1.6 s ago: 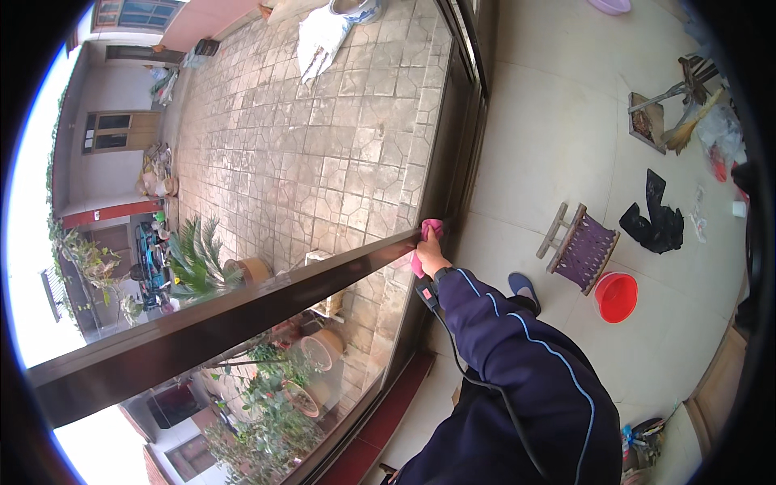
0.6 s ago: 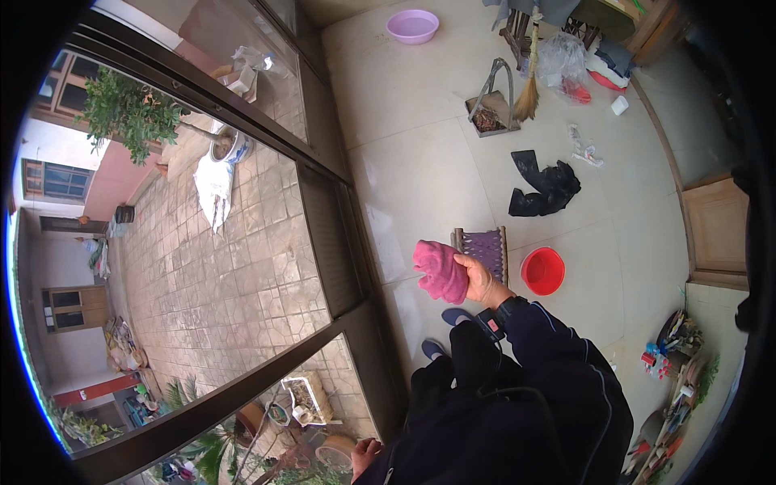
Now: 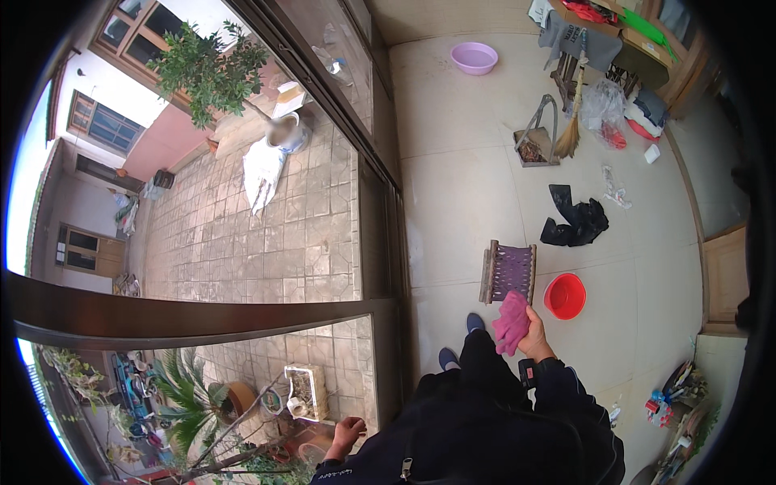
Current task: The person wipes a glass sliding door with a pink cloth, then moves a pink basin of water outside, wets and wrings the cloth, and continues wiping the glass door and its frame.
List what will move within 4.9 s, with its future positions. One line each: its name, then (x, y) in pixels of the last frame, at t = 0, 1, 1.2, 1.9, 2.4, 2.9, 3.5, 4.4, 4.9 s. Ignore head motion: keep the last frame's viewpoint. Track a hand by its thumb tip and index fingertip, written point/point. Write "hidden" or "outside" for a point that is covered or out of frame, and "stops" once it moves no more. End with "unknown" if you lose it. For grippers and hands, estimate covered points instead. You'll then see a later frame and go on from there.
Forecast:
pink cloth: (510, 323) (561, 322) (559, 311) (535, 202) (548, 187) (560, 138) (550, 110) (514, 83) (527, 69)
left hand: (363, 421)/(363, 421) (393, 278)/(391, 279) (389, 239)/(386, 243) (341, 135)/(323, 135) (361, 168)/(355, 175) (336, 135)/(328, 142) (329, 123)/(328, 130) (339, 111)/(335, 117) (337, 123)/(321, 120)
right hand: (527, 303)/(514, 299) (565, 316)/(566, 308) (563, 309)/(567, 299) (542, 194)/(540, 193) (555, 172)/(547, 175) (564, 127)/(559, 130) (548, 98)/(544, 102) (510, 76)/(508, 81) (509, 70)/(507, 76)

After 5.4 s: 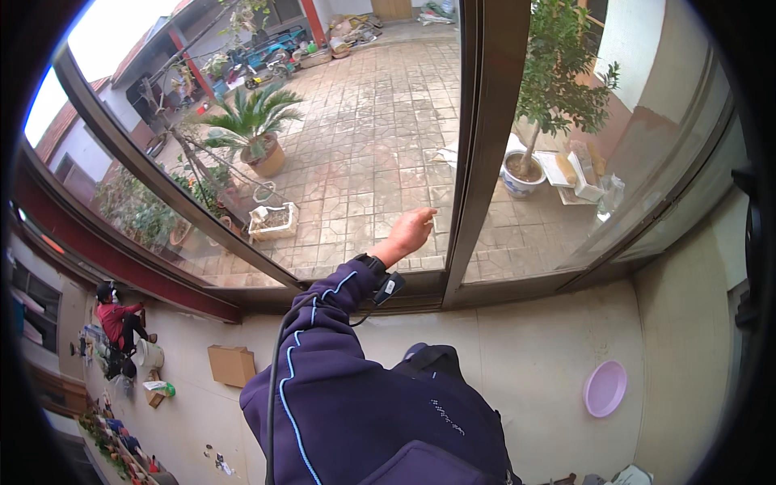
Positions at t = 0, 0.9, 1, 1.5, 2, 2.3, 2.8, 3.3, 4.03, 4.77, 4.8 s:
pink cloth: (498, 471) (457, 469) (451, 469) outside (461, 471) (469, 457) (473, 434) (468, 426) (458, 471) (541, 452) (546, 451)
sliding glass door with brown frame: (321, 152) (350, 128) (354, 123) (331, 135) (280, 151) (243, 163) (218, 184) (211, 207) (309, 232) stops
left hand: (430, 223)/(435, 211) (467, 198)/(484, 182) (467, 199)/(483, 181) (450, 196)/(463, 183) (387, 199)/(397, 191) (331, 209)/(339, 198) (263, 224)/(268, 213) (230, 226)/(230, 224) (292, 244)/(292, 242) (502, 296)/(503, 291) (513, 294)/(513, 289)
right hand: (524, 425)/(519, 421) (462, 467)/(463, 461) (457, 469)/(458, 463) (454, 477)/(454, 472) (466, 468)/(464, 463) (476, 457)/(474, 453) (487, 428)/(484, 425) (481, 419)/(483, 417) (472, 469)/(474, 467) (547, 454)/(545, 450) (553, 452)/(551, 448)

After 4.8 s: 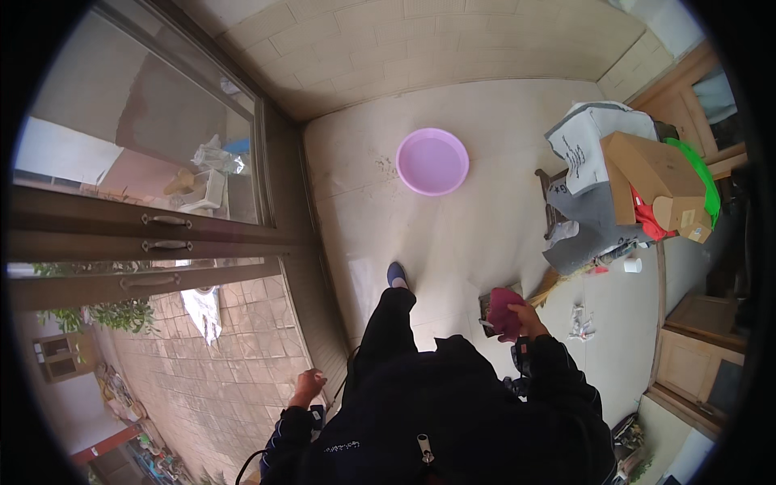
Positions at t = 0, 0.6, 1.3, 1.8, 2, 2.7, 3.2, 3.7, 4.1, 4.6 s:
pink cloth: (504, 312) (492, 224) (472, 199) (469, 200) (471, 201) (493, 207) (496, 252) (483, 334) (475, 360) (450, 417)
pink plastic basin: (432, 161) (432, 161) (432, 161) (428, 163) (428, 166) (421, 173) (408, 248) (395, 339) (396, 395) (388, 449)
left hand: (325, 379)/(320, 372) (351, 206)/(349, 201) (394, 174)/(383, 173) (393, 167)/(394, 172) (391, 173)/(393, 178) (374, 189)/(378, 196) (354, 268)/(360, 274) (345, 349)/(352, 351) (359, 415)/(368, 411) (364, 461)/(371, 456)
right hand: (508, 304)/(502, 299) (498, 216)/(492, 215) (474, 195)/(474, 192) (470, 193)/(467, 187) (471, 193)/(469, 187) (493, 198)/(484, 187) (491, 242)/(477, 231) (477, 323)/(465, 309) (467, 354)/(452, 344) (439, 415)/(427, 406)

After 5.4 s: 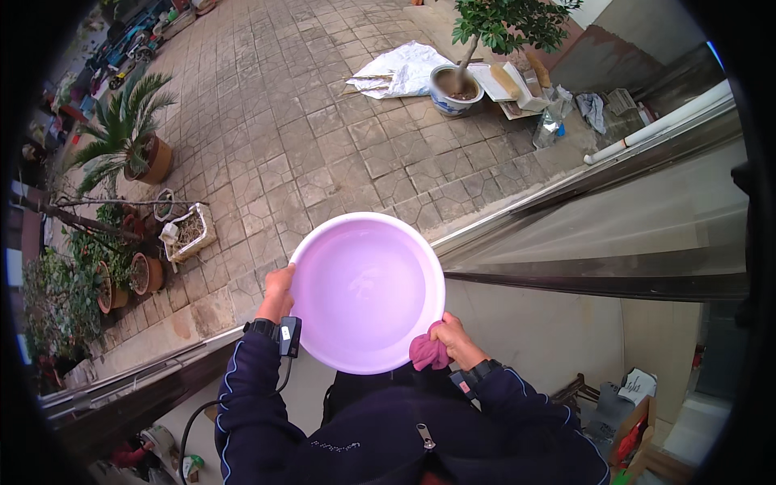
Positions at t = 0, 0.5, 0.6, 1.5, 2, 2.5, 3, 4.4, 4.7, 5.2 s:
pink cloth: (428, 350) (412, 272) (410, 252) (419, 176) (386, 165) (331, 204) (312, 251) (354, 215) (352, 223) (350, 236)
pink plastic basin: (366, 292) (374, 195) (381, 179) (430, 117) (425, 131) (380, 180) (359, 232) stops
left hand: (292, 263)/(292, 269) (312, 152)/(315, 162) (327, 138)/(328, 147) (406, 82)/(403, 88) (428, 97)/(426, 103) (391, 150)/(394, 152) (376, 203)/(376, 204) (366, 215)/(356, 218) (358, 222)/(358, 228) (361, 215)/(356, 215)
right hand: (432, 334)/(429, 318) (421, 254)/(421, 242) (419, 236)/(420, 226) (430, 168)/(436, 167) (400, 168)/(407, 173) (340, 209)/(346, 215) (318, 256)/(323, 262) (351, 209)/(349, 213) (356, 231)/(354, 235) (344, 239)/(344, 246)

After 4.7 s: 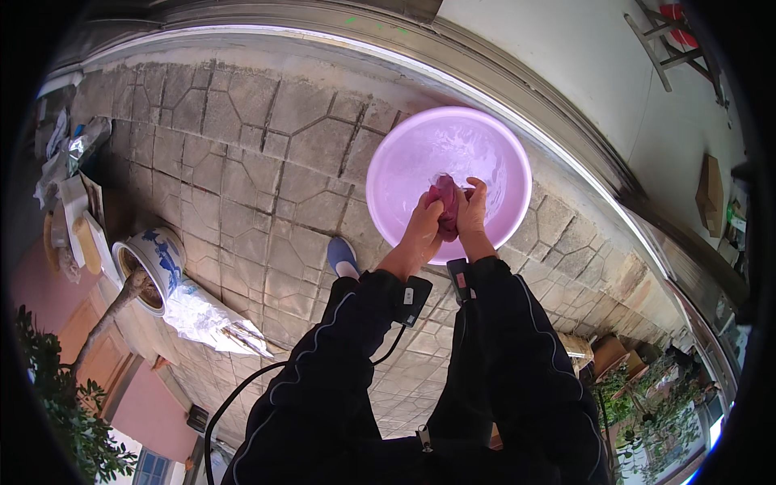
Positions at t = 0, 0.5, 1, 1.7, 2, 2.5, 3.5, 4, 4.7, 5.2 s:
pink cloth: (445, 205) (451, 181) (438, 207) (428, 220) (440, 209) (440, 198) (434, 204) (427, 207) (429, 217) (448, 214)
left hand: (435, 197)/(443, 188) (413, 199)/(414, 201) (434, 201)/(437, 193) (420, 195)/(428, 192) (433, 201)/(436, 194) (411, 199)/(415, 197) (412, 205)/(418, 202) (425, 202)/(427, 192) (422, 199)/(425, 195) (428, 198)/(436, 198)
right hand: (452, 186)/(460, 182) (464, 188)/(473, 178) (441, 191)/(448, 184) (425, 235)/(428, 219) (442, 195)/(450, 181) (452, 196)/(457, 187) (442, 210)/(445, 198) (431, 208)/(437, 192) (424, 224)/(429, 216) (447, 196)/(458, 186)

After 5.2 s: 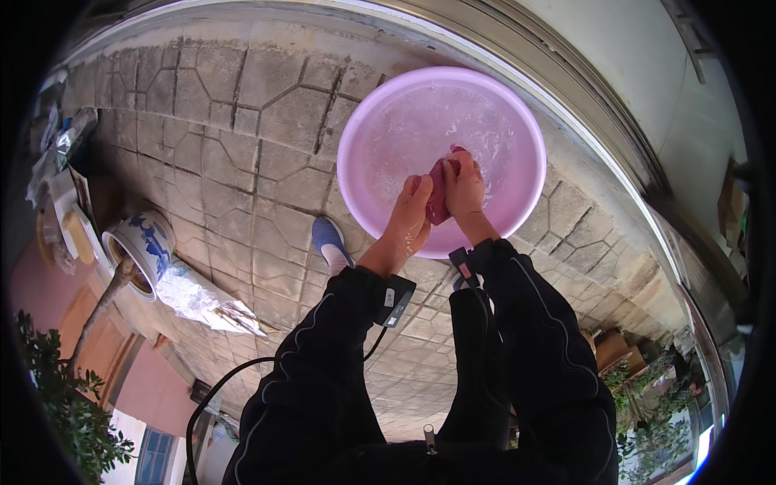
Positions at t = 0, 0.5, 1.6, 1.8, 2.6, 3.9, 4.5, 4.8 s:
pink cloth: (440, 189) (418, 191) (457, 191) (453, 184) (437, 205) (351, 248) (365, 305) (373, 309)
pink plastic basin: (441, 161) (441, 161) (441, 161) (441, 161) (441, 161) (439, 223) (425, 295) (426, 296)
left hand: (416, 170)/(426, 170) (408, 178)/(420, 183) (479, 191)/(468, 184) (470, 176)/(465, 175) (421, 184)/(431, 197) (353, 220)/(350, 201) (372, 286)/(369, 274) (379, 294)/(377, 285)
right hand: (440, 168)/(454, 156) (411, 202)/(425, 182) (425, 215)/(428, 187) (429, 215)/(441, 189) (430, 225)/(442, 214) (530, 248)/(522, 244) (483, 313)/(477, 312) (478, 313)/(472, 309)

